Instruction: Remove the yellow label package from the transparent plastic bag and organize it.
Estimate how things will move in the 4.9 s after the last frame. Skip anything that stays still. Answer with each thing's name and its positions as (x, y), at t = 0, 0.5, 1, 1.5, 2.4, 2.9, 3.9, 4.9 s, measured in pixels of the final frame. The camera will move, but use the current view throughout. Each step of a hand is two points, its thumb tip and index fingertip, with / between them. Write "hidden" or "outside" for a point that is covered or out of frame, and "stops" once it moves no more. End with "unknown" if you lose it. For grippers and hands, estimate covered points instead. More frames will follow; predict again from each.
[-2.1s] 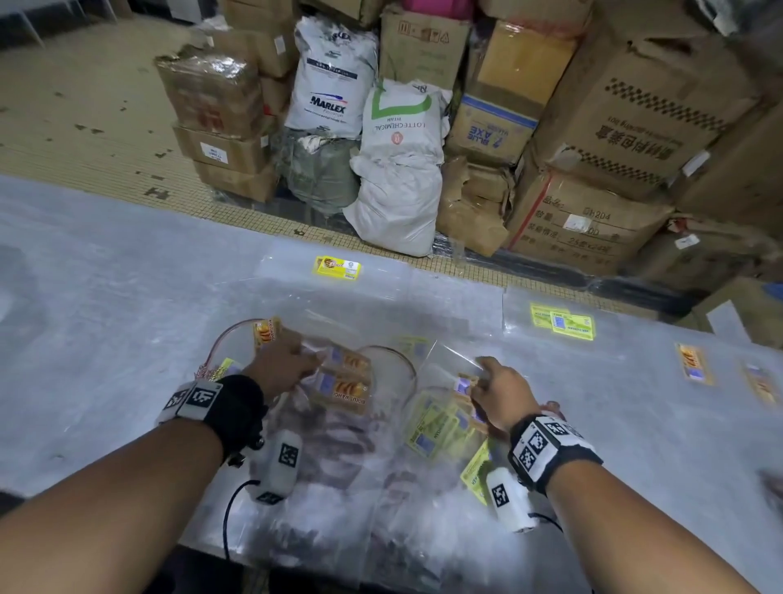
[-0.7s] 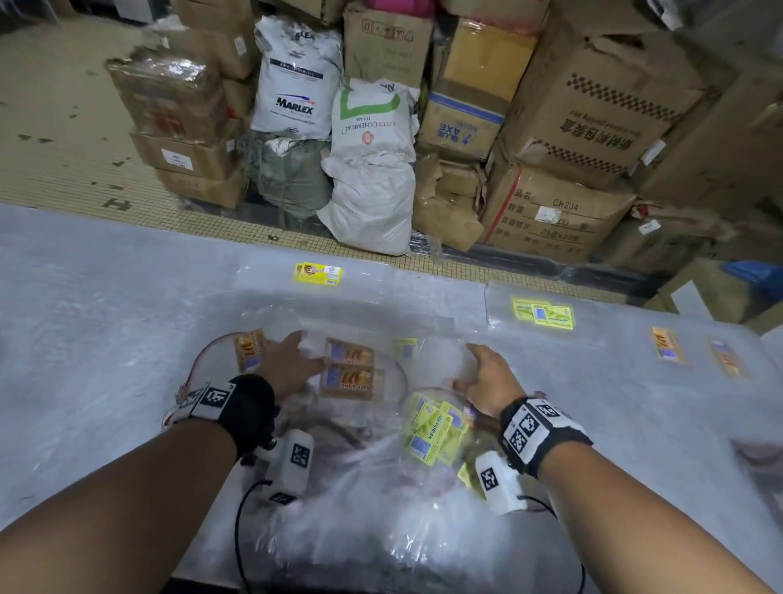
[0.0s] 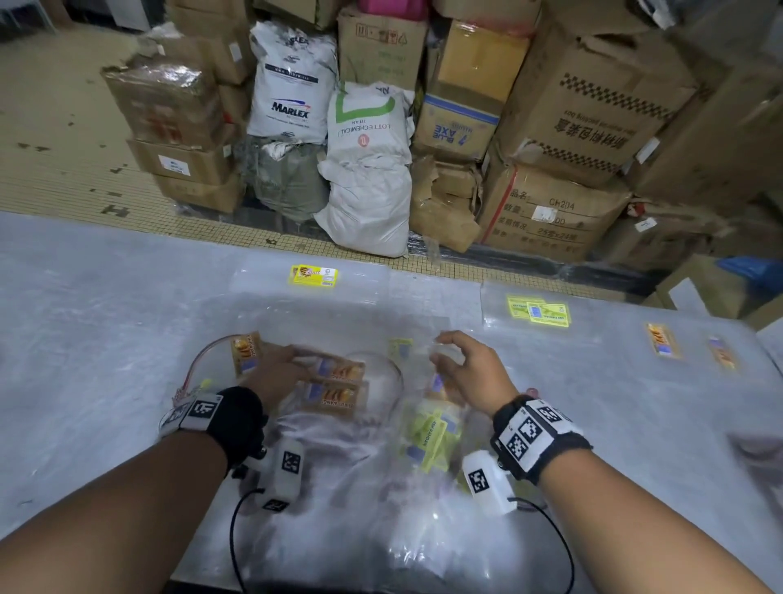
stack of clear bags with orange labels: (333, 387) (358, 397) (334, 390) (327, 370) (274, 366) (173, 386) (123, 396) (174, 402)
clear bag with orange label: (246, 353) (246, 353) (246, 353) (246, 353) (246, 353) (246, 353) (242, 337) (262, 353)
left hand: (308, 378)/(325, 364) (349, 352)/(346, 361) (297, 367)/(310, 363) (288, 349)/(303, 337) (236, 347)/(246, 342) (129, 374)/(133, 359) (80, 384)/(85, 371) (152, 384)/(148, 382)
right hand: (432, 351)/(432, 342) (368, 337)/(370, 319) (437, 367)/(450, 344) (481, 391)/(482, 372) (414, 352)/(425, 334) (316, 352)/(324, 330) (240, 354)/(248, 339) (203, 420)/(176, 384)

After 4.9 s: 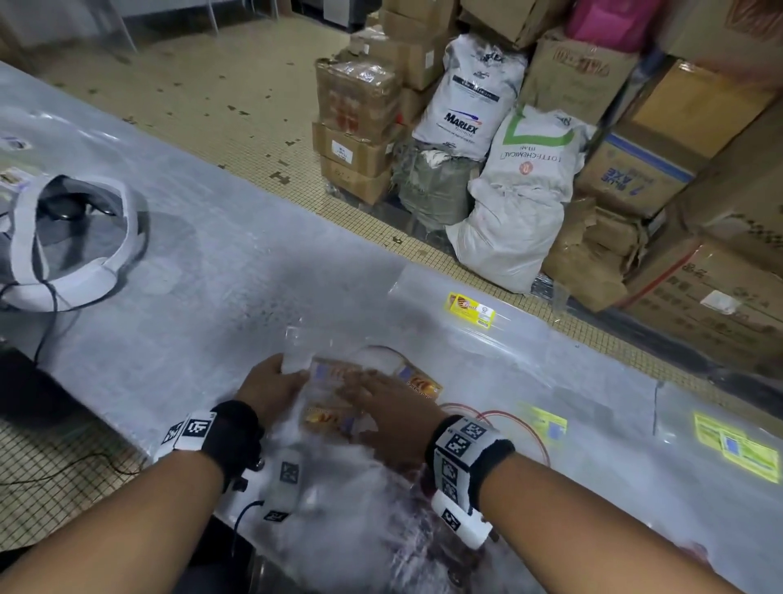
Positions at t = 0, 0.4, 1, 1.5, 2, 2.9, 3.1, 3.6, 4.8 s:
stack of clear bags with orange labels: (328, 399) (299, 402) (290, 392) (301, 381) (305, 390) (333, 406) (349, 417) (371, 407) (371, 360)
clear bag with orange label: (418, 383) (411, 378) (401, 390) (407, 384) (440, 363) (413, 364) (395, 364) (387, 364) hidden
left hand: (315, 374)/(309, 369) (261, 389)/(275, 365) (248, 386)/(265, 355) (269, 350)/(275, 344) (263, 367)/(283, 348) (296, 386)/(312, 368) (313, 397)/(329, 378) (353, 384)/(354, 369) (346, 341)/(357, 320)
right hand: (351, 430)/(336, 383) (399, 411)/(416, 365) (409, 400)/(392, 375) (403, 382)/(379, 362) (385, 458)/(384, 395) (395, 420)/(375, 402) (390, 445)/(360, 429) (377, 465)/(356, 427) (500, 425)/(510, 395)

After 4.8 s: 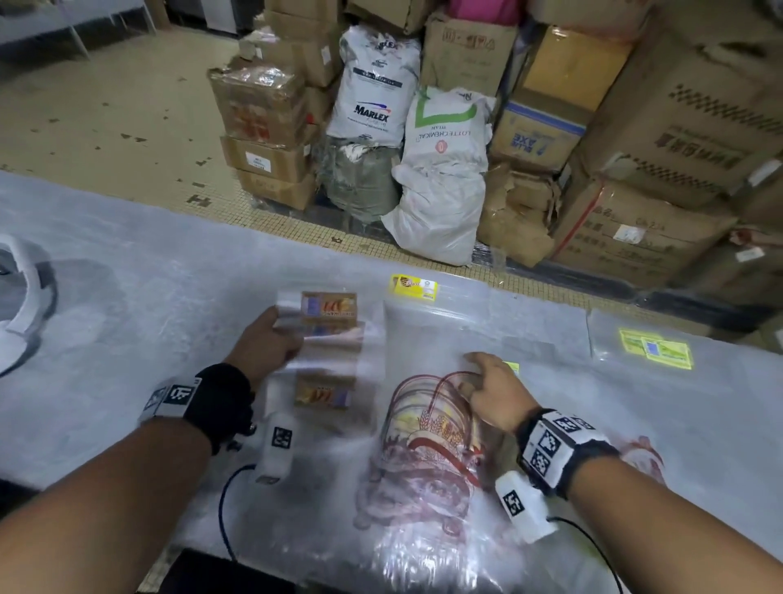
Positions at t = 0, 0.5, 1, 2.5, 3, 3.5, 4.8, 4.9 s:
stack of clear bags with orange labels: (327, 355) (453, 309) (579, 268) (581, 274) (526, 333) (548, 355) (521, 357) (520, 358)
left hand: (297, 342)/(304, 319) (414, 312)/(429, 289) (535, 276)/(547, 258) (543, 276)/(544, 250) (503, 304)/(523, 289) (508, 341)/(544, 338) (431, 337)/(405, 290) (427, 335)/(395, 290)
right hand: (460, 383)/(464, 354) (482, 336)/(487, 325) (600, 306)/(609, 295) (606, 317)/(610, 278) (620, 310)/(672, 287) (568, 361)/(575, 349) (594, 372)/(613, 376) (593, 373)/(612, 375)

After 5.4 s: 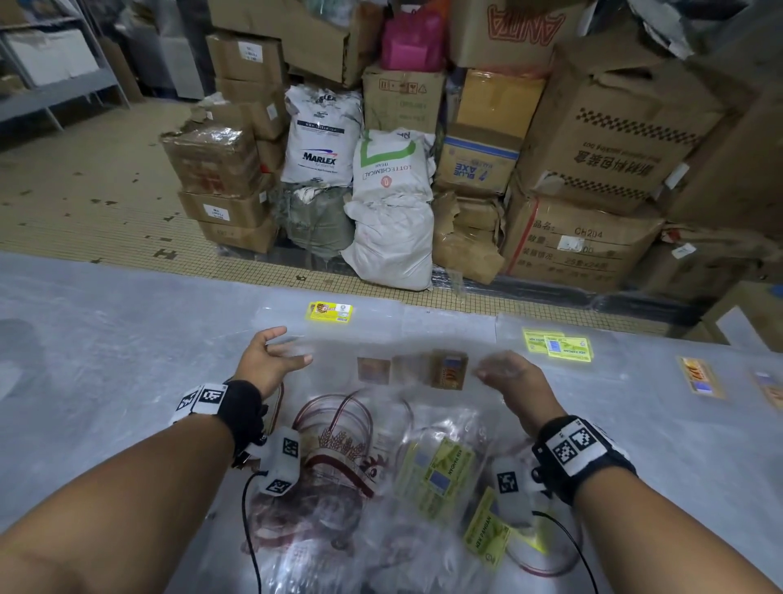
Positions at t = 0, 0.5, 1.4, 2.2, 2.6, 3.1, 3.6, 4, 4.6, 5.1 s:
stack of clear bags with orange labels: (404, 369) (414, 371) (414, 364) (417, 353) (416, 354) (425, 360) (467, 355) (518, 338) (655, 364) outside
left hand: (309, 359)/(288, 334) (329, 361)/(325, 341) (344, 361)/(345, 347) (350, 346)/(348, 344) (350, 354)/(346, 347) (352, 366)/(352, 368) (361, 336)/(366, 326) (421, 318)/(422, 315) (553, 338)/(545, 323) (643, 358)/(637, 342)
right hand: (479, 373)/(480, 365) (487, 373)/(487, 364) (479, 374)/(489, 362) (482, 362)/(484, 360) (482, 364)/(483, 364) (487, 372)/(489, 367) (518, 347)/(520, 346) (581, 350)/(581, 350) (728, 377)/(725, 370) outside

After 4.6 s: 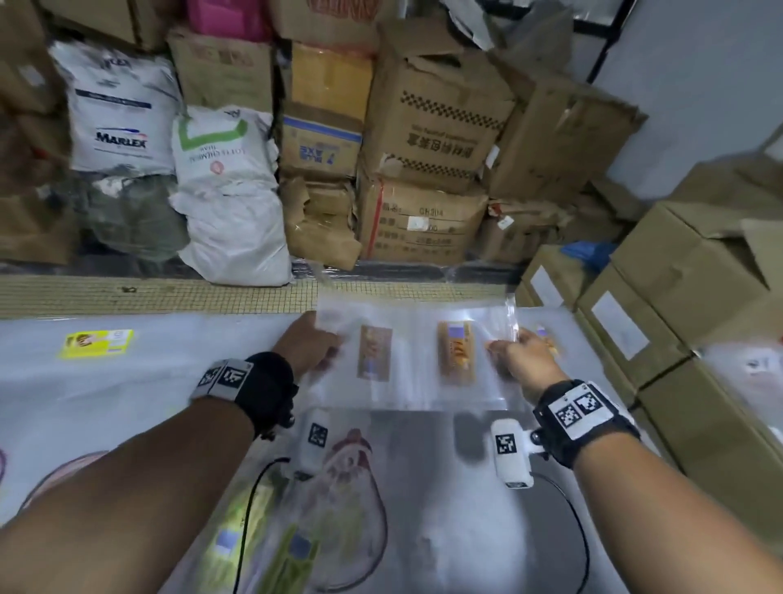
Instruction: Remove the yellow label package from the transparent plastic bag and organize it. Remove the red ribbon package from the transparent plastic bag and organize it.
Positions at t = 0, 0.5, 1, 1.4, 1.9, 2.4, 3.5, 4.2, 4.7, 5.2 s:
stack of clear bags with orange labels: (416, 353) (487, 347) (516, 339) (512, 345) (506, 347) (509, 345) (518, 337) stops
left hand: (346, 335)/(340, 319) (436, 337)/(432, 322) (473, 324)/(468, 312) (470, 328)/(454, 315) (475, 335)/(446, 323) (471, 323)/(447, 314) (135, 487)/(131, 462) (16, 521)/(20, 493) outside outside
right hand: (493, 345)/(492, 339) (563, 331)/(563, 330) (581, 327)/(582, 322) (579, 327)/(580, 321) (574, 329)/(575, 324) (573, 324)/(574, 320) (320, 389)/(322, 381) (175, 423)/(178, 413) (173, 413)/(190, 394) (133, 465)/(155, 436)

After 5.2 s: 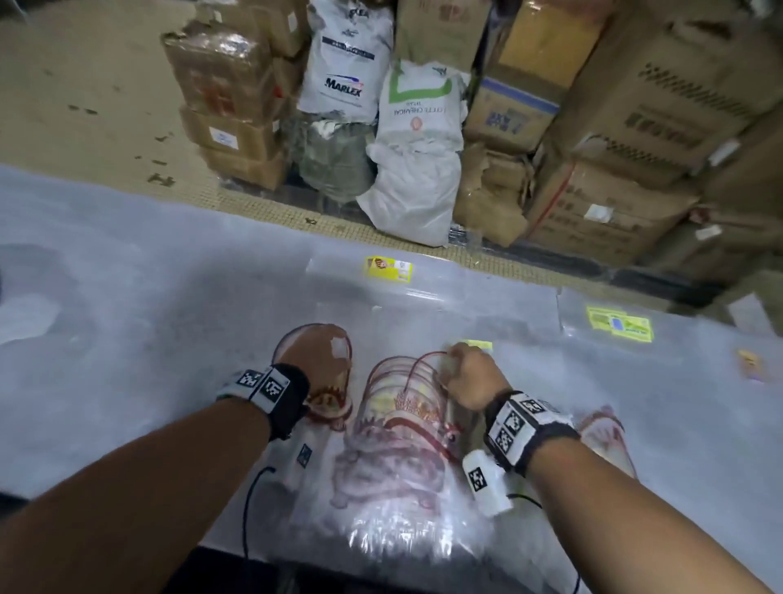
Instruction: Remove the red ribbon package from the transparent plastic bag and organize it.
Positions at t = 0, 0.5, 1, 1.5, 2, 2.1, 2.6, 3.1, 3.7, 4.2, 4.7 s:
clear bag with yellow-green label: hidden hidden hidden (483, 456) (483, 456) (483, 456) (488, 450) (441, 408) (451, 416) (449, 415) (459, 413)
clear bag with yellow-green label: hidden hidden hidden hidden (520, 489) (520, 489) (520, 489) (520, 489) (530, 457) (531, 429) (510, 390)
left hand: (348, 355)/(342, 340) (359, 379)/(350, 349) (381, 394)/(371, 363) (399, 393)/(386, 368) (406, 387)/(396, 357) (411, 386)/(399, 357) (427, 381)/(421, 356) (454, 367)/(456, 364) (463, 369)/(469, 373) (460, 368)/(464, 372) (479, 357)/(469, 354)
right hand: (440, 376)/(446, 358) (425, 397)/(435, 355) (456, 384)/(459, 358) (473, 364)/(480, 345) (501, 380)/(508, 355) (487, 390)/(506, 355) (511, 369)/(500, 369) (507, 348)/(515, 330) (538, 413)/(558, 391) (554, 383)/(556, 384) (528, 337)/(536, 338)

